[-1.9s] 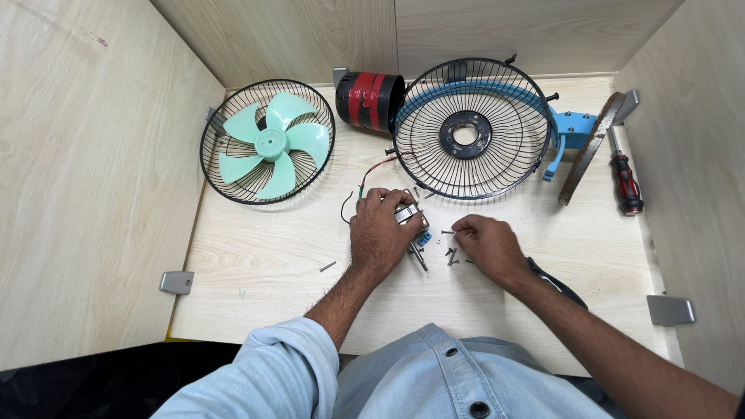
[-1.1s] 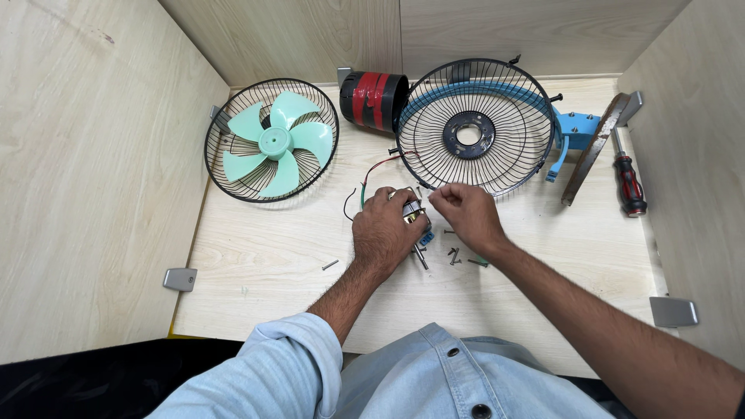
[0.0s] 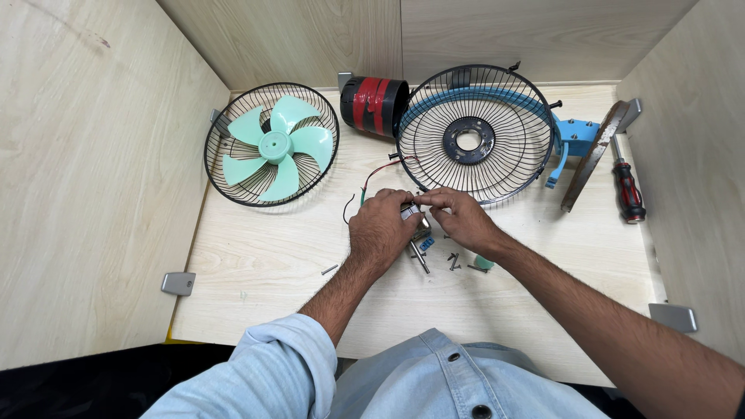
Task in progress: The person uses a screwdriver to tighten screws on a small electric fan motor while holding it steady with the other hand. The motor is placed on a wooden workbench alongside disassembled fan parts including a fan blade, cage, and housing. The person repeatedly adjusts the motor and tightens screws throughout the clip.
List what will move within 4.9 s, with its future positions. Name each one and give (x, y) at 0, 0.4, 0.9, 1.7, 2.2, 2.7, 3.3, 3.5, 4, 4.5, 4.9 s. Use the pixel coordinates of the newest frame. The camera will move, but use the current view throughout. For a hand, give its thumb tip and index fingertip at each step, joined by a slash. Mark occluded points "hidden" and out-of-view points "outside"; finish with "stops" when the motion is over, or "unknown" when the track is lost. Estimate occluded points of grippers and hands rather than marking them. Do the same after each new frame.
black-handled screwdriver: (538, 276) (538, 276) (527, 261) (462, 259) (466, 262) (470, 257) (471, 250) stops
left hand: (420, 219)/(406, 204) (424, 218)/(410, 208) (423, 206)/(415, 204) (419, 202)/(410, 201) stops
right hand: (432, 212)/(415, 203) (493, 232)/(489, 213) (524, 272)/(523, 258) (463, 271)/(463, 248) (470, 256)/(464, 267) (475, 251)/(461, 270) (476, 248)/(469, 266) (468, 263)/(476, 255) (473, 251)/(475, 264) stops

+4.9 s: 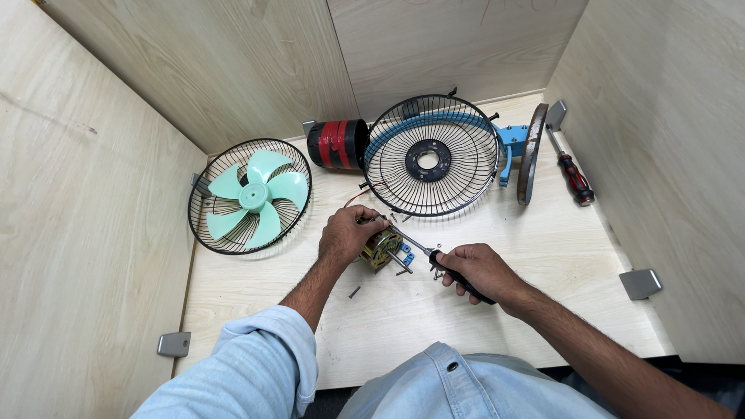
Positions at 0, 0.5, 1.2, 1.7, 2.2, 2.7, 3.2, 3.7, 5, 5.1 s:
right hand: (440, 258)/(445, 276) (438, 265)/(445, 272) (436, 276)/(444, 269) (439, 265)/(444, 278) (443, 257)/(446, 277) (444, 260)/(452, 264) (438, 265)/(447, 264) (432, 270)/(443, 266) (440, 262)/(447, 264) (444, 254)/(445, 271)

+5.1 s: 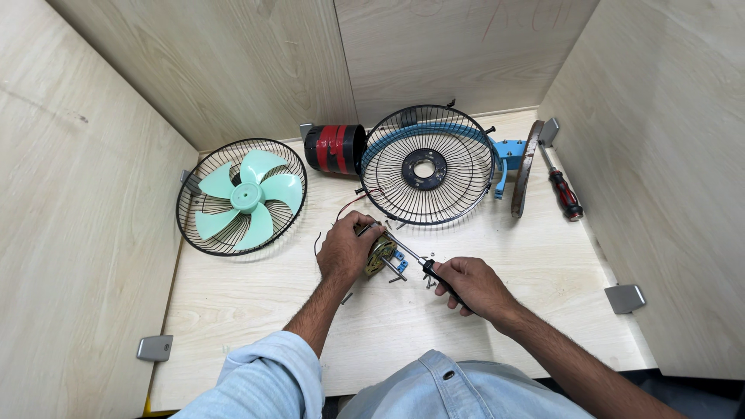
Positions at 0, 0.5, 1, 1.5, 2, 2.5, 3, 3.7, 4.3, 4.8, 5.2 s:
right hand: (438, 268)/(438, 285) (431, 276)/(436, 282) (428, 279)/(436, 282) (430, 278)/(435, 283) (428, 280)/(436, 283) (425, 286)/(435, 279) (425, 284)/(435, 281) (425, 288)/(434, 279) (426, 287)/(435, 282) (425, 285)/(434, 284) (427, 281)/(433, 288)

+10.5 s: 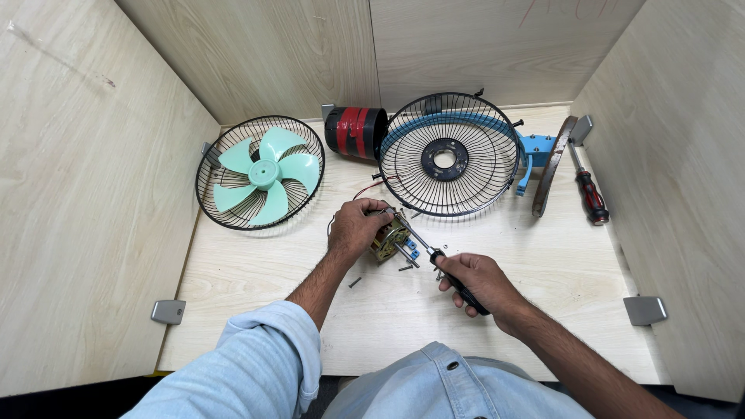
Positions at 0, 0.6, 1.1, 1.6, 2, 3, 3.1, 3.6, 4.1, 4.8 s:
right hand: (442, 260)/(441, 277) (438, 267)/(445, 268) (432, 275)/(441, 271) (434, 267)/(433, 281) (437, 267)/(439, 277) (437, 267)/(437, 282) (439, 265)/(435, 283) (438, 265)/(440, 274) (433, 269)/(441, 275) (429, 270)/(436, 278)

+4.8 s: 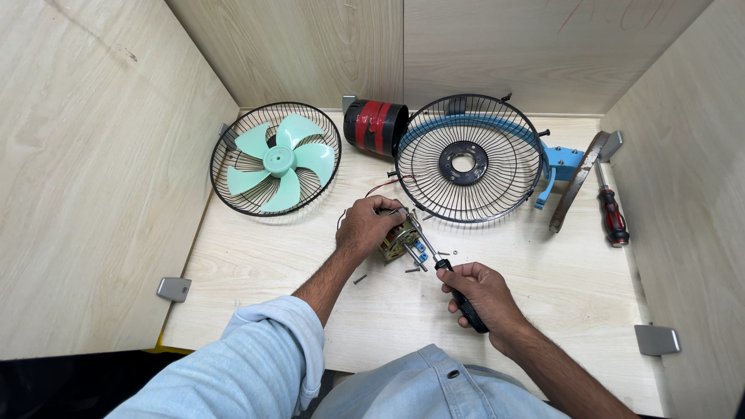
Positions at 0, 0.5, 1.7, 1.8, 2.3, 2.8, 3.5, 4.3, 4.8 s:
right hand: (441, 272)/(447, 280) (442, 270)/(445, 279) (454, 264)/(452, 283) (454, 262)/(452, 283) (453, 262)/(450, 279) (450, 268)/(461, 264) (442, 264)/(451, 264) (444, 259)/(453, 268) (440, 261)/(447, 262)

